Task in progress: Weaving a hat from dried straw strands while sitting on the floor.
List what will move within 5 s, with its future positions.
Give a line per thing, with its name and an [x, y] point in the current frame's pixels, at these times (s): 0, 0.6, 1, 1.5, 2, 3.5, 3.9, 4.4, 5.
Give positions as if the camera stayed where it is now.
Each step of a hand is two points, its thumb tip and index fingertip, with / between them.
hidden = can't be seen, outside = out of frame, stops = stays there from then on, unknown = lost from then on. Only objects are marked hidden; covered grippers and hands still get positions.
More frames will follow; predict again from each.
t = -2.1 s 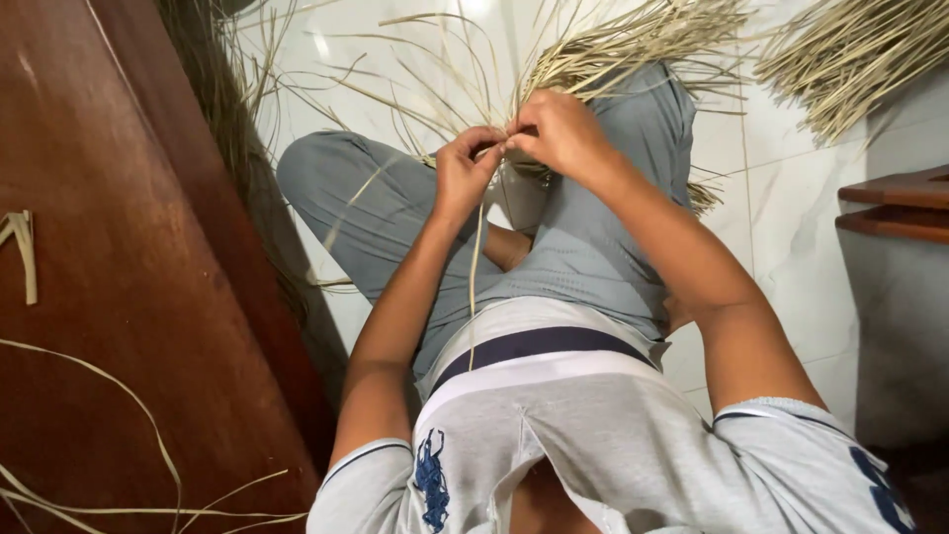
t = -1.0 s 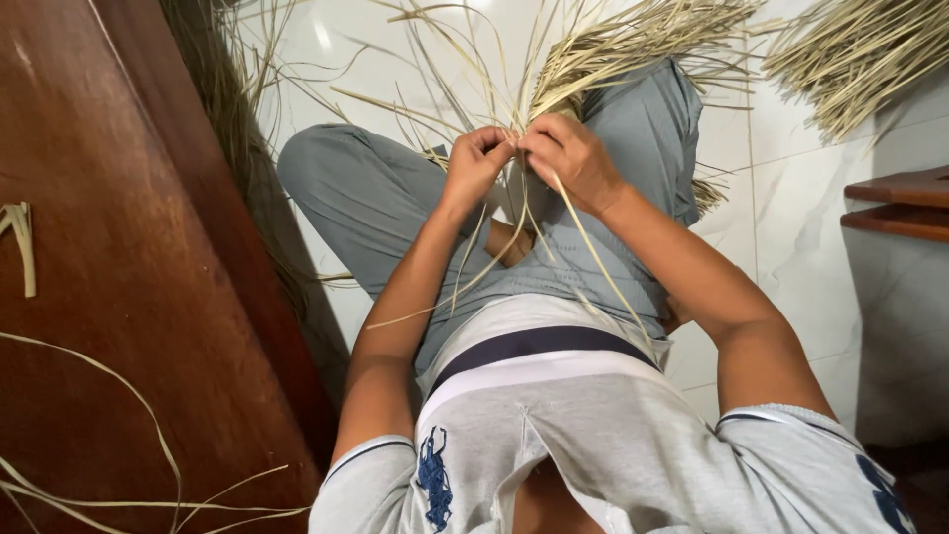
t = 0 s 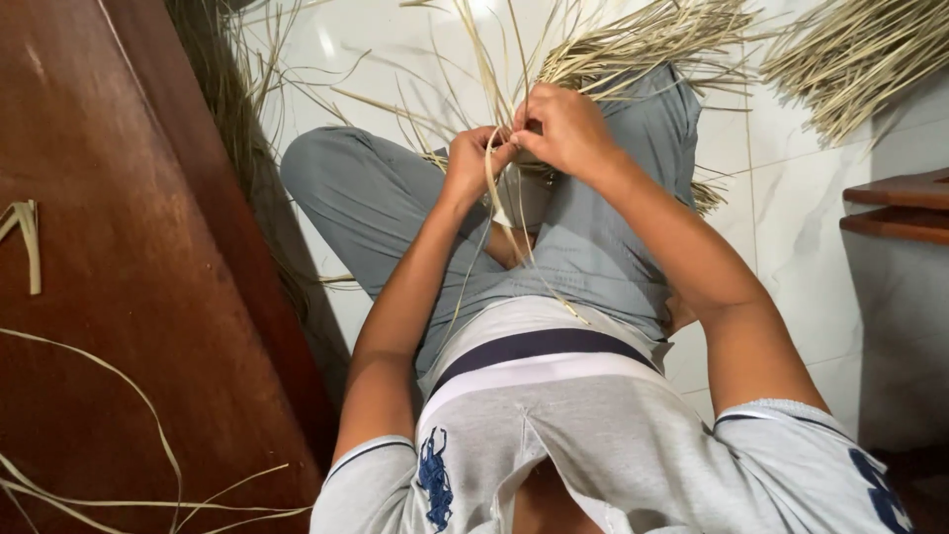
left hand: [514, 148]/[513, 149] [513, 136]/[511, 149] [506, 144]/[512, 138] [520, 141]/[514, 144] [515, 140]/[512, 141] [469, 93]/[447, 46] [498, 129]/[492, 130] [506, 150]/[507, 146] [502, 139]/[502, 140]
right hand: [521, 138]/[525, 133] [524, 153]/[520, 150] [510, 105]/[508, 96] [517, 121]/[522, 118] [540, 182]/[532, 183] [545, 137]/[541, 160] [531, 134]/[512, 163] [519, 149]/[510, 158] [545, 202]/[553, 218]

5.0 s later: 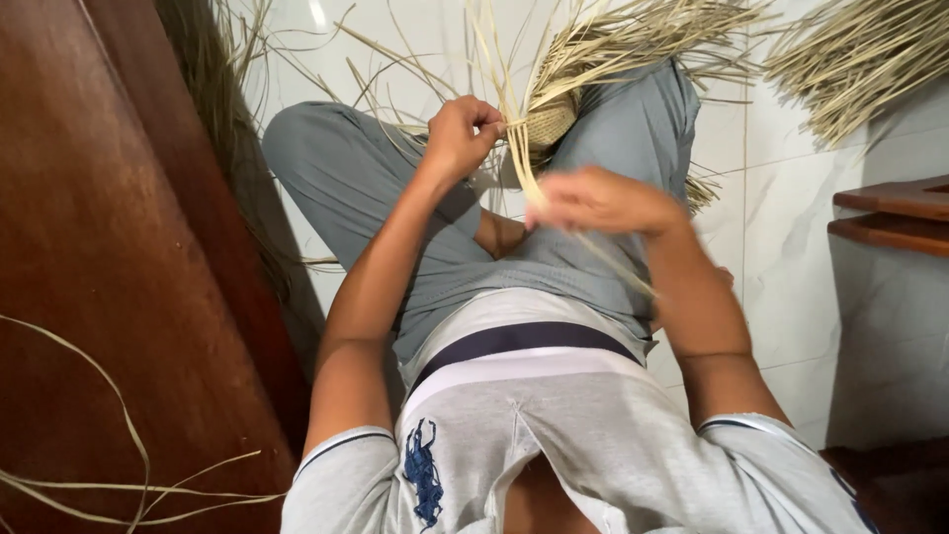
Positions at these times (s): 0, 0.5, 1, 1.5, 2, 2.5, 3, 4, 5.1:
partly woven straw hat: [549, 113] [550, 110] [548, 106] [544, 103] [545, 102] [546, 96] [555, 86] [546, 91] [543, 94]
left hand: [499, 130]/[499, 130] [497, 135]/[499, 133] [504, 127]/[504, 127] [506, 122]/[505, 115] [509, 122]/[519, 123] [515, 122]/[517, 124] [514, 119]/[516, 112] stops
right hand: [544, 195]/[550, 213] [519, 123]/[521, 123] [515, 121]/[517, 114] [514, 129]/[514, 121] [510, 138]/[508, 132] [486, 101]/[483, 100] [516, 116]/[522, 107] [517, 130]/[530, 130] [523, 118]/[527, 112]

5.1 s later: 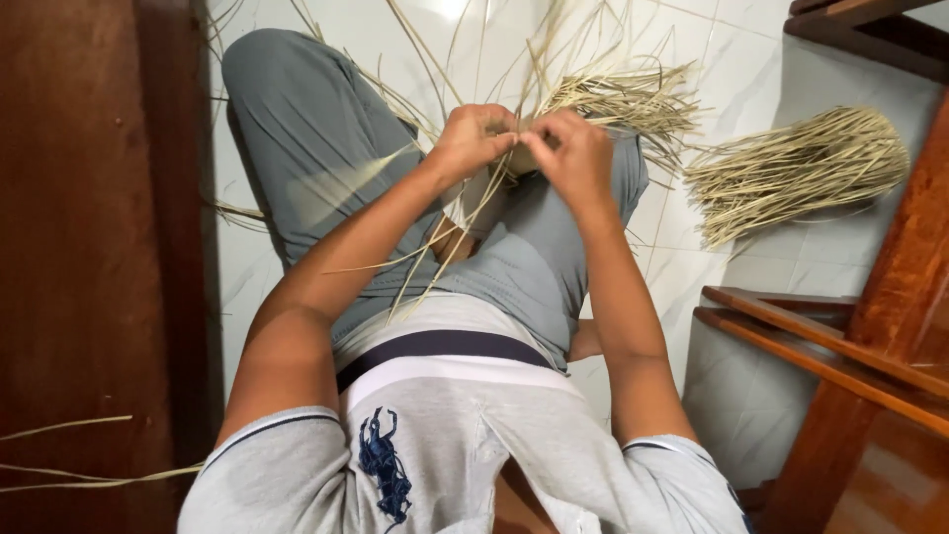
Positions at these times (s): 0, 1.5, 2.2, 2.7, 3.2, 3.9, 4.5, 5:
partly woven straw hat: [549, 125] [550, 128] [550, 130] [552, 125] [566, 133] [541, 133] [542, 142] [549, 140]
left hand: [511, 140]/[518, 136] [515, 140]/[509, 145] [518, 142]/[526, 132] [515, 140]/[520, 130] [510, 132]/[491, 147] [497, 120]/[486, 115] [490, 154]/[487, 151] [499, 152]/[495, 156]
right hand: [528, 137]/[533, 133] [517, 170]/[522, 173] [566, 117]/[550, 134] [529, 123]/[534, 128] [433, 192]/[429, 187] [520, 147]/[488, 164] [504, 154]/[482, 164] [506, 183]/[519, 149]

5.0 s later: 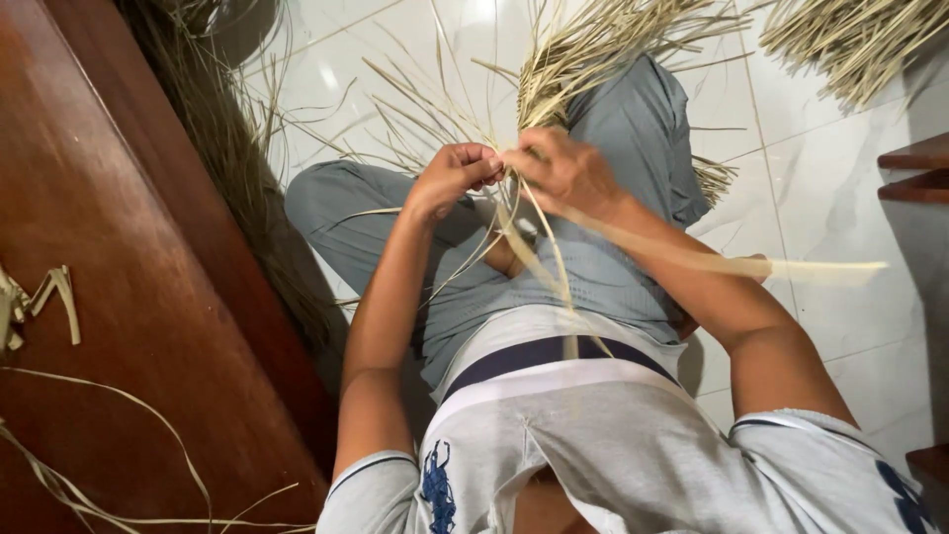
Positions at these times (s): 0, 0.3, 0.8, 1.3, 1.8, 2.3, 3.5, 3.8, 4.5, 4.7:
partly woven straw hat: [540, 125] [541, 127] [535, 124] [523, 122] stops
left hand: [499, 163]/[500, 168] [498, 171]/[501, 171] [476, 157]/[476, 153] [469, 148]/[469, 144] [466, 154]/[472, 144] [465, 157]/[469, 150] [471, 150]/[478, 152] [474, 154]/[476, 148] [476, 150]/[479, 152] [482, 154]/[485, 152]
right hand: [523, 184]/[505, 156] [509, 174]/[495, 167] [461, 110]/[460, 105] [481, 142]/[485, 128] [477, 141]/[488, 135] [457, 117]/[456, 109] [486, 151]/[489, 156] [475, 129]/[483, 133] [493, 155]/[494, 155] [478, 125]/[486, 131]

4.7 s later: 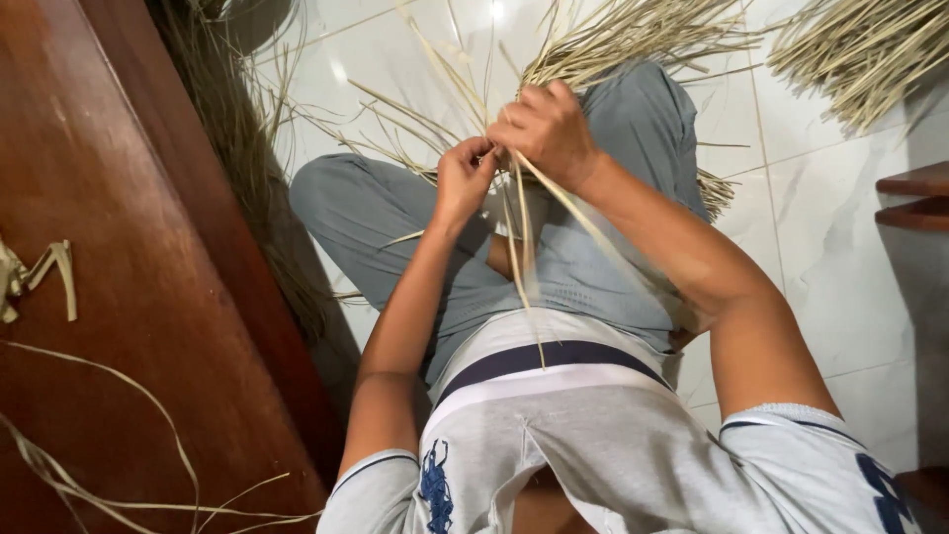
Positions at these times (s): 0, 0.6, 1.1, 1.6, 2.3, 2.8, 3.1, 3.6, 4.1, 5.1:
left hand: [497, 155]/[499, 153] [500, 150]/[497, 157] [497, 151]/[498, 153] [495, 157]/[493, 153] [499, 156]/[501, 156] [503, 159]/[503, 153] [503, 148]/[502, 157] [514, 157]/[508, 150] [523, 147]/[520, 135] [489, 195]/[481, 191]
right hand: [495, 126]/[503, 132] [506, 152]/[514, 158] [500, 138]/[517, 145] [501, 149]/[514, 149] [510, 96]/[504, 90] [512, 122]/[510, 130] [528, 186]/[529, 180] outside/[505, 7] [519, 130]/[535, 125] [574, 153]/[568, 149]

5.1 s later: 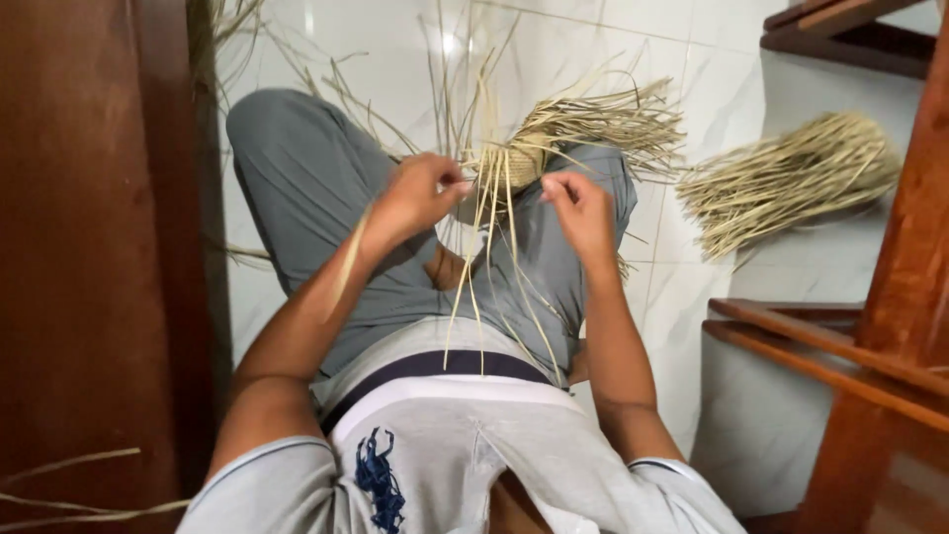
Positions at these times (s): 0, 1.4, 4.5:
partly woven straw hat: [522, 157] [528, 170] [560, 128]
left hand: [467, 190]/[458, 184] [485, 189]/[481, 189] unknown
right hand: [550, 184]/[545, 180] [501, 195]/[490, 207] [630, 153]/[627, 147]

